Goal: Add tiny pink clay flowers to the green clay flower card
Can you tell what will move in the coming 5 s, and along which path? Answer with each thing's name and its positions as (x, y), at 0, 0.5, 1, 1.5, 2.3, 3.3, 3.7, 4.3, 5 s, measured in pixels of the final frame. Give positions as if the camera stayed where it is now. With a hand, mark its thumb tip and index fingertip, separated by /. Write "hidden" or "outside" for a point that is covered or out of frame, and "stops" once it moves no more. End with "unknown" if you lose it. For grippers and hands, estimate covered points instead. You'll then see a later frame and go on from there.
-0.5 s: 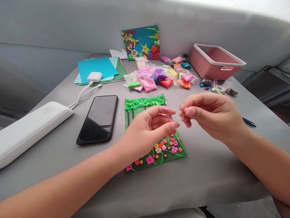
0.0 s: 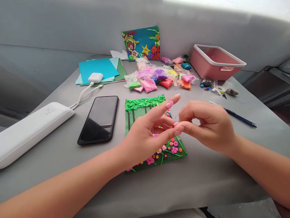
tiny pink clay flower: (169, 104) (178, 115) (178, 113) (156, 94) (161, 100) (158, 100) (160, 101) (161, 101) (173, 110)
small pink clay ball: (176, 124) (179, 120) hidden hidden hidden (194, 116) hidden hidden hidden
left hand: (180, 134)/(183, 104) (185, 139)/(193, 109) (185, 138)/(190, 110) (177, 118)/(166, 87) (182, 120)/(173, 101) (181, 120)/(171, 103) (174, 112)/(173, 103) (174, 114)/(173, 103) (175, 129)/(188, 114)
right hand: (172, 126)/(186, 130) (176, 122)/(179, 131) (176, 118)/(182, 132) (176, 123)/(169, 121) (192, 101)/(186, 108) (190, 115)/(189, 126) (185, 113)/(182, 118) (182, 116)/(179, 118) (177, 113)/(183, 118)

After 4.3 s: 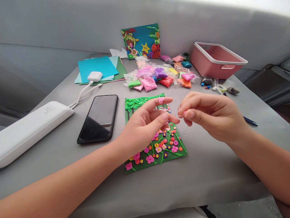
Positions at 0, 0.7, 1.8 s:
tiny pink clay flower: (161, 100) (173, 109) (164, 104)
left hand: (174, 113)/(173, 102) (175, 128)/(188, 113) (169, 114)/(177, 109)
right hand: (182, 115)/(179, 116) (177, 112)/(184, 117) (189, 116)/(188, 107)

